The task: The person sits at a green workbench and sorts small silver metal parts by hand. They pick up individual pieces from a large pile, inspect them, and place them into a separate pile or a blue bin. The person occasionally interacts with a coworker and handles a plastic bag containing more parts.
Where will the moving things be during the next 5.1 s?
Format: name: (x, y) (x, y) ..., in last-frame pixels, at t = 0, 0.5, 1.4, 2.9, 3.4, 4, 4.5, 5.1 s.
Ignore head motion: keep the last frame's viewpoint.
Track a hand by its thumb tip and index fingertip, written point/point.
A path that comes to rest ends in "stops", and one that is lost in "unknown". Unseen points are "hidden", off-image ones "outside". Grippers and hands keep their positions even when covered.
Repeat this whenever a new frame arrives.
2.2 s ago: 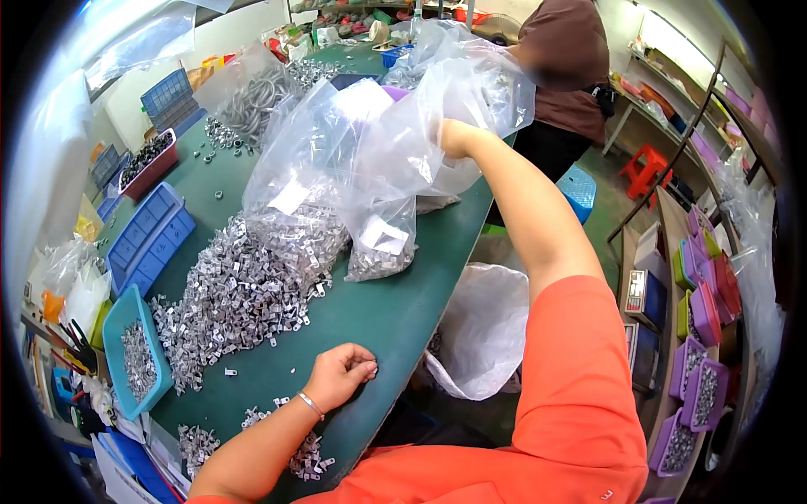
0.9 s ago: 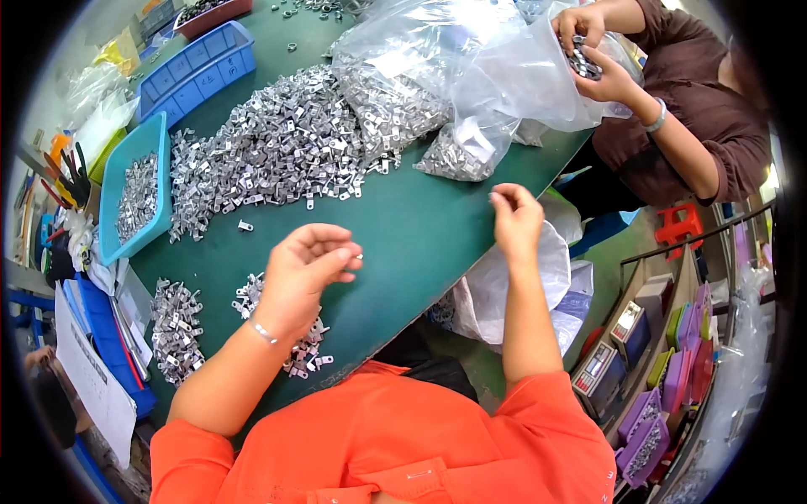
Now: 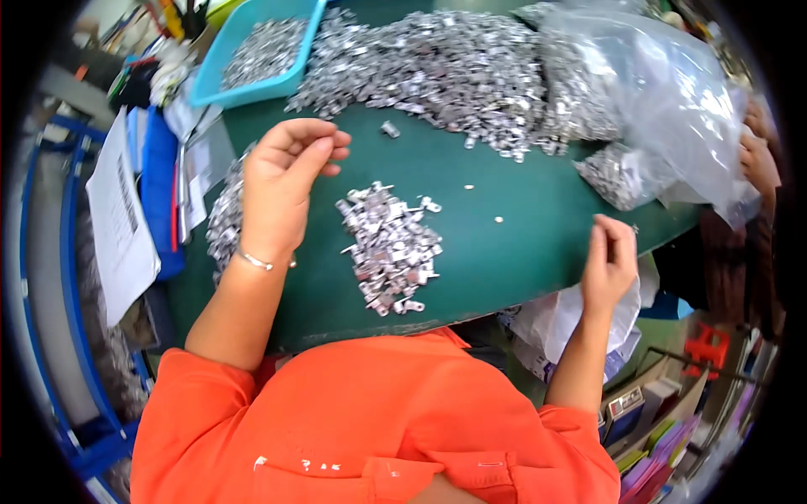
rectangular keychain tag with ring: hidden hidden hidden hidden hidden hidden (90, 236) (118, 197)
left hand: (326, 140)/(332, 128) (379, 202)/(375, 164) (300, 184)/(334, 165) (291, 164)/(307, 138) (71, 246)/(75, 223) (82, 248)/(86, 231) (64, 264)/(66, 252) (123, 202)/(115, 195)
right hand: (597, 229)/(598, 219) (376, 303)/(402, 190) (394, 290)/(389, 250) (430, 271)/(437, 231) (435, 263)/(442, 225) stops

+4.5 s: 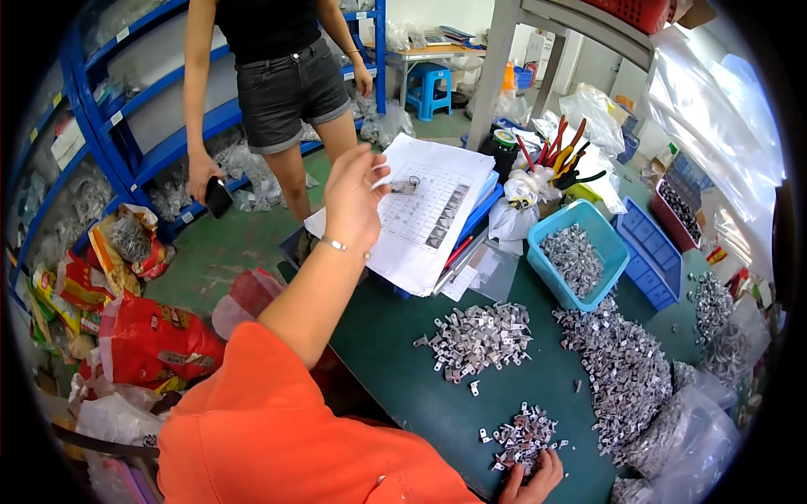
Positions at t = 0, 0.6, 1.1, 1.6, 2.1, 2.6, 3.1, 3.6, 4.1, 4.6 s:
rectangular keychain tag with ring: (403, 185) (413, 181) (401, 182) (432, 175) (460, 177) (510, 209) (570, 283) (559, 270) (560, 264) (536, 259)
left hand: (365, 153)/(369, 147) (411, 189)/(410, 173) (414, 179)/(415, 172) (440, 155)/(442, 157) (464, 154)/(471, 157) (493, 180)/(502, 190) (573, 243)/(589, 254) (570, 230)/(586, 240) (563, 230)/(577, 227) (553, 224)/(566, 230)

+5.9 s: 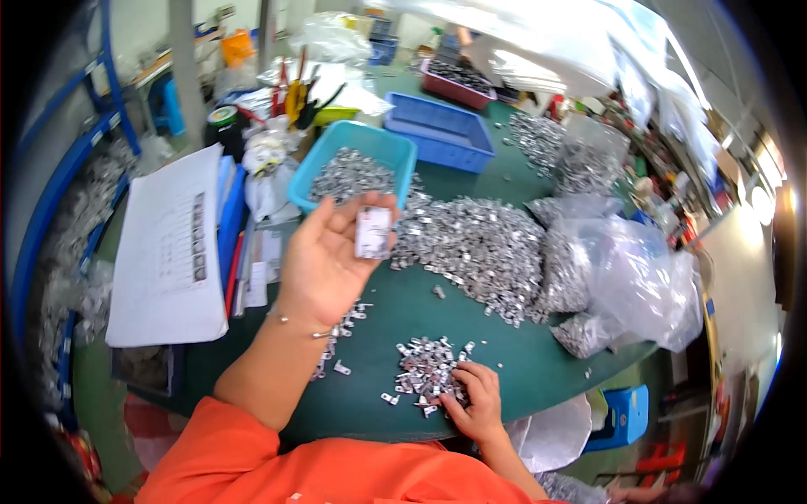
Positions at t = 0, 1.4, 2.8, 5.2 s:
rectangular keychain tag with ring: (372, 233) (384, 252) hidden (199, 53)
left hand: (328, 198)/(370, 196) (367, 224)/(389, 228) unknown

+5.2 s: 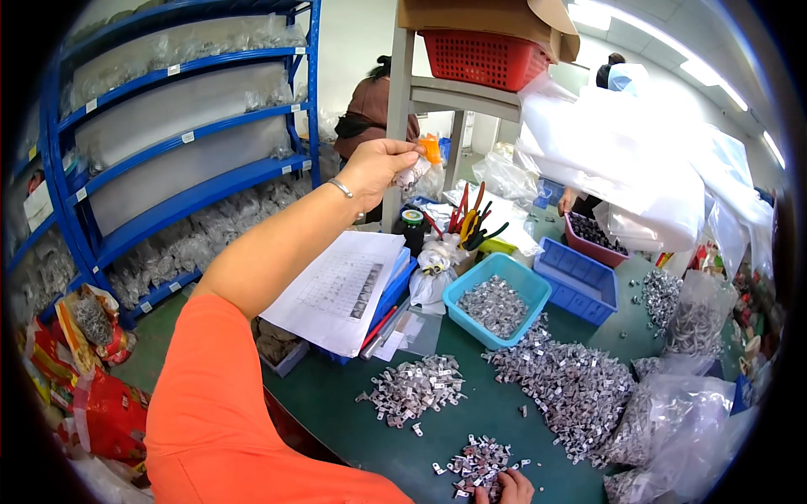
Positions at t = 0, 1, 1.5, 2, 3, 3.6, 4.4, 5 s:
rectangular keychain tag with ring: (412, 170) (441, 164) (449, 161) (465, 159) (455, 191) (447, 204) (514, 186) (469, 279)
left hand: (414, 153)/(421, 150) (424, 151)/(427, 148) (430, 151)/(431, 153) (446, 149)/(447, 148) (458, 192)/(457, 177) (442, 200)/(440, 189) (513, 183)/(516, 183) (454, 256)/(471, 257)

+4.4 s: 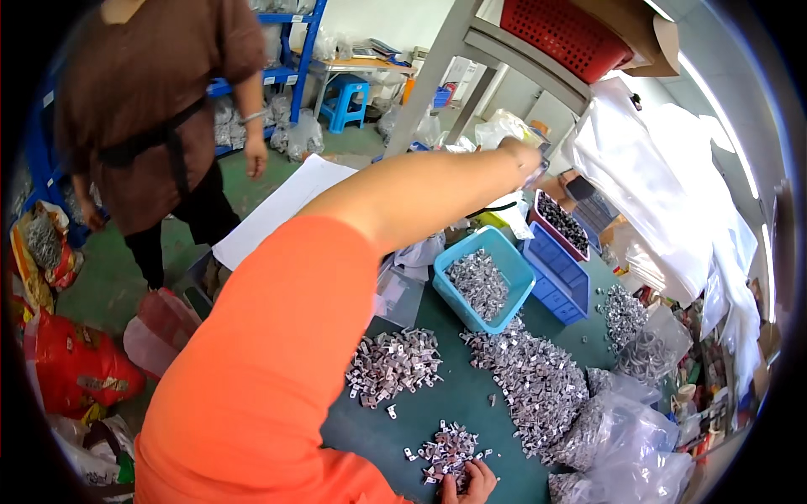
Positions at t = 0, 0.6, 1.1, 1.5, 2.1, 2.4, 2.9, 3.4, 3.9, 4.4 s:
rectangular keychain tag with ring: (536, 170) (483, 262) (469, 282) (441, 300) (403, 327) (409, 336) hidden hidden hidden hidden
left hand: (536, 167)/(538, 167) (473, 233)/(490, 239) (461, 254)/(470, 262) (459, 248)/(451, 274) (447, 263)/(431, 291) (451, 271)/(435, 301) (441, 273)/(432, 306) (469, 323)/(482, 342) (647, 180)/(638, 187) (636, 146)/(635, 152)

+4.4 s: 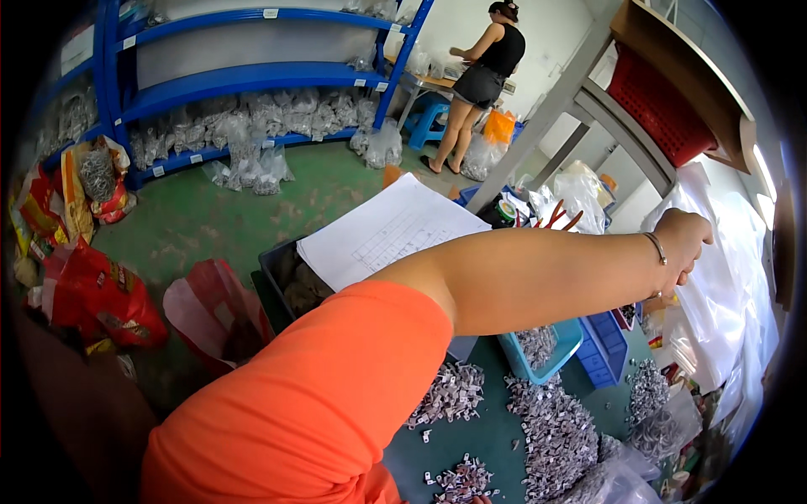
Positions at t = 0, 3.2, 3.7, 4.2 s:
right hand: outside/(480, 498) (441, 495)/(465, 491) unknown

